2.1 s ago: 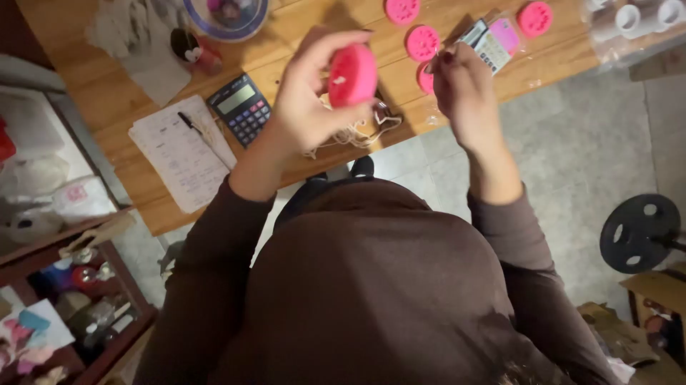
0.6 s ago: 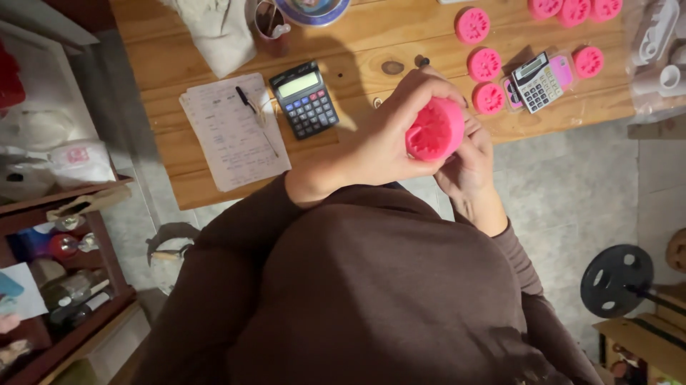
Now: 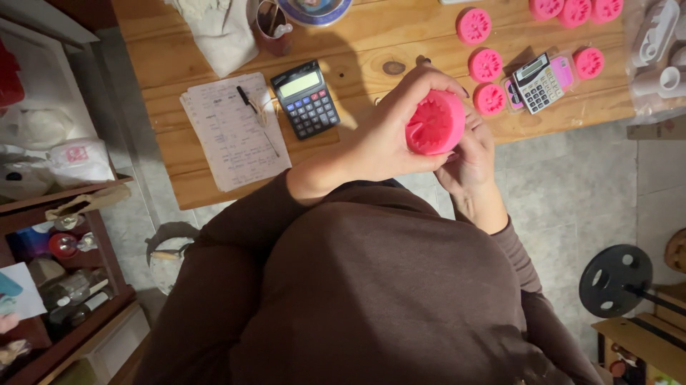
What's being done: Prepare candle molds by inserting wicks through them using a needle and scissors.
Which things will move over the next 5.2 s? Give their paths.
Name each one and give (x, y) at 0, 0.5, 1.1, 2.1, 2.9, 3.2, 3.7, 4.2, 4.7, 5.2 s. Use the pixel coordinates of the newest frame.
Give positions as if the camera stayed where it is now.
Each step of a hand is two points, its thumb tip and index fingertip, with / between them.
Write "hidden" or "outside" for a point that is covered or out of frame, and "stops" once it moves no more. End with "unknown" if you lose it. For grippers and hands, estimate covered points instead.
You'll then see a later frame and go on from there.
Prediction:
pink silicone flower mold: (435, 123) (378, 60) (360, 68) (355, 73) (356, 75) (358, 74) (375, 82) (425, 107) (535, 45) (532, 24)
pink silicone flower mold: (546, 5) hidden hidden hidden hidden hidden hidden hidden hidden outside
black wick-trimming scissors: (423, 62) (438, 93) (444, 97) (407, 127) (409, 124) (405, 129) (442, 76) (435, 60) stops
left hand: (449, 154)/(457, 93) (395, 84)/(390, 47) (378, 67)/(375, 51) (370, 71)/(373, 62) (371, 71)/(372, 63) (373, 71)/(374, 62) (399, 104)/(386, 53) (429, 127)/(448, 73) (427, 84)/(430, 80) (408, 67)/(402, 68)
right hand: (447, 118)/(431, 95) (449, 127)/(453, 110) (455, 128)/(456, 128) (450, 151)/(419, 150) (451, 149)/(419, 153) (433, 156)/(422, 155) (448, 110)/(456, 102) (459, 104)/(447, 94) (549, 55)/(556, 45) (552, 14)/(550, 5)

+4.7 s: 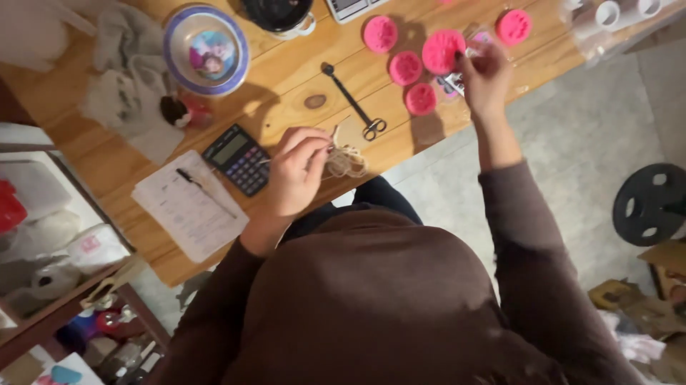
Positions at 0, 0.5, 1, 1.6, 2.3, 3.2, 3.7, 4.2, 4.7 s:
pink silicone flower mold: (443, 51) (439, 26) stops
pink silicone flower mold: hidden outside outside (272, 170) (228, 187) (212, 175) (224, 180) (355, 201) (435, 270)
short white wick: hidden hidden hidden (292, 155) (292, 155) (305, 166) (326, 133) (419, 208) (447, 255)
left hand: (326, 148)/(326, 144) (321, 118)/(316, 120) (292, 121)/(291, 115) (264, 176)/(260, 171) (218, 191)/(214, 188) (194, 175)/(212, 154) (197, 180)/(213, 135) (358, 247)/(361, 163) (445, 289)/(458, 249)
right hand: (461, 56)/(464, 44) outside outside (337, 99)/(330, 97) (320, 95)/(319, 87) (298, 159)/(301, 150) (331, 143)/(329, 139) (430, 221)/(429, 211) (455, 259)/(458, 257)

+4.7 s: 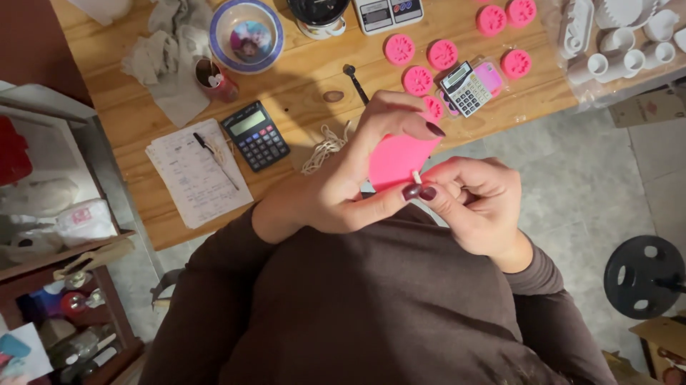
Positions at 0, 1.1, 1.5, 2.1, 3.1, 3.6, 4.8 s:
pink silicone flower mold: (400, 158) (401, 167) (408, 164) (397, 174) stops
thin metal needle: hidden hidden hidden (437, 197) (428, 193) (427, 196) (430, 183)
short white wick: (417, 180) (411, 190) (412, 185) (413, 194) (413, 196) (414, 195) (402, 185)
left hand: (408, 187)/(418, 129) (402, 194)/(426, 148) (405, 191)/(427, 141) (408, 200)/(424, 159) (407, 200)/(425, 160) (402, 202)/(426, 157) (394, 200)/(421, 158)
right hand: (424, 185)/(427, 186) (511, 182)/(499, 186) (491, 197)/(492, 194) (447, 184)/(462, 184) (435, 186)/(445, 180) (436, 193)/(447, 187) (437, 180)/(441, 169)

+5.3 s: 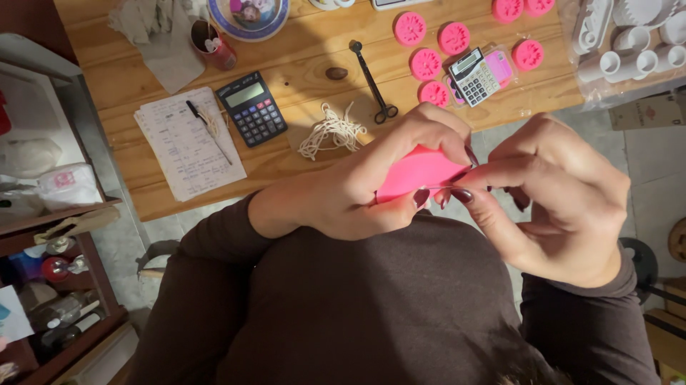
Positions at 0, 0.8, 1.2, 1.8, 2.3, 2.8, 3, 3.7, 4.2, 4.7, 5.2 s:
pink silicone flower mold: (419, 174) (415, 166) (414, 164) (414, 168) (413, 162) (415, 169) (414, 168) (406, 160) (408, 163) (408, 151) (411, 163)
thin metal needle: (454, 187) (448, 179) (444, 176) (440, 181) (436, 184) (432, 186) (431, 181) (430, 171) hidden hidden hidden
left hand: (415, 204)/(451, 161) (414, 188)/(451, 148) (408, 188)/(437, 130) (414, 198)/(451, 146) (414, 188)/(448, 143) (408, 194)/(447, 153) (407, 192)/(447, 150) (400, 190)/(433, 122) (408, 198)/(437, 143) (405, 175)/(440, 128) (409, 168)/(405, 145)
right hand: (457, 187)/(468, 176) (445, 165)/(456, 166) (462, 174)/(466, 164) (450, 180)/(461, 168) (443, 167)/(450, 169) (450, 184)/(457, 172) (449, 178)/(457, 168) (445, 169)/(452, 161) (447, 174)/(452, 162) (438, 152)/(449, 155) (555, 137)/(528, 145)

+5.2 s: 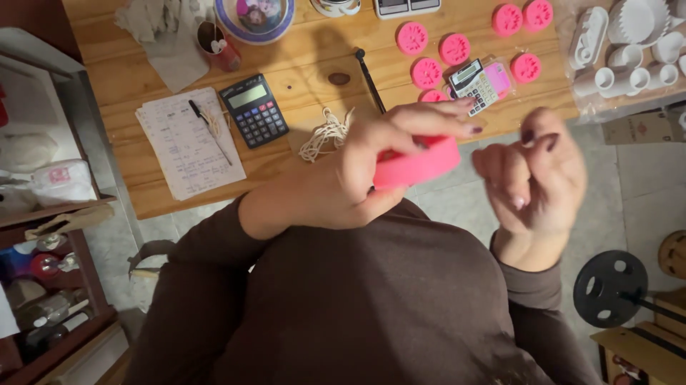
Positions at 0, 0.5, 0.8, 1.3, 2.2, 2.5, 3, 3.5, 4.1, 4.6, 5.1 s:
pink silicone flower mold: (418, 163) (399, 154) (400, 162) (400, 117) (406, 133) (403, 139) (408, 154) (409, 154) (402, 141) (397, 141) (409, 153)
thin metal needle: hidden hidden hidden (441, 144) (432, 152) (435, 155) (432, 171) (431, 160) (410, 168) (413, 171) (440, 167)
short white wick: hidden hidden hidden (410, 139) (417, 156) (415, 160) (420, 173) (416, 167) (416, 160) (405, 163) (416, 180)
left hand: (415, 168)/(414, 144) (375, 170)/(393, 171) (369, 174)/(385, 179) (394, 152)/(379, 114) (382, 144)/(422, 74) (387, 154)/(421, 107) (385, 173)/(431, 122) (384, 173)/(428, 126) (380, 170)/(409, 106) (372, 157)/(412, 114) (375, 152)/(429, 130)
right hand: (558, 141)/(531, 148) (484, 156)/(478, 167) (472, 151)/(464, 148) (452, 149)/(463, 145) (437, 154)/(450, 145) (436, 164)/(450, 160) (438, 167)/(453, 163) (442, 163)/(451, 156) (412, 181)/(426, 175) (422, 189)/(432, 177) (446, 167)/(460, 152)

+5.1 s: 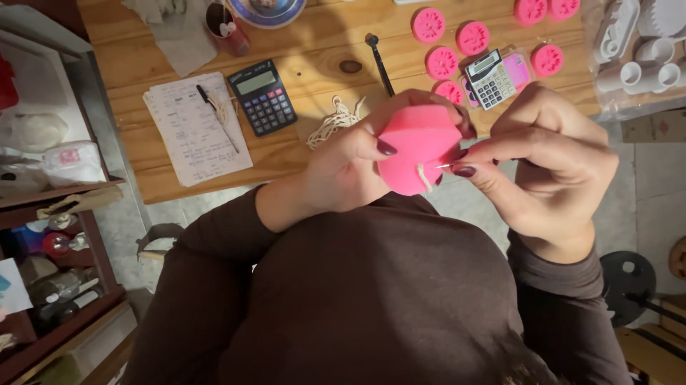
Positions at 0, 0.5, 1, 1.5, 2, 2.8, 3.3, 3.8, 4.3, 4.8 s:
thin metal needle: (450, 165) (466, 157) (441, 150) (465, 159) (470, 163) (477, 165) (469, 161) (458, 165) (466, 161) (450, 157)
left hand: (382, 147)/(440, 124) (388, 145)/(444, 118) (391, 156)/(442, 120) (384, 151)/(440, 114) (389, 149)/(449, 118) (388, 157)/(441, 119) (389, 164)/(443, 121) (383, 160)/(431, 114) (387, 161)/(439, 121) (396, 170)/(438, 111)
right hand: (456, 164)/(473, 149) (445, 165)/(458, 147) (452, 159)/(457, 143) (460, 162)/(465, 153) (449, 166)/(460, 156) (456, 164)/(468, 157) (449, 168)/(457, 160) (454, 164)/(456, 160) (442, 173)/(452, 161) (435, 151)/(457, 152)

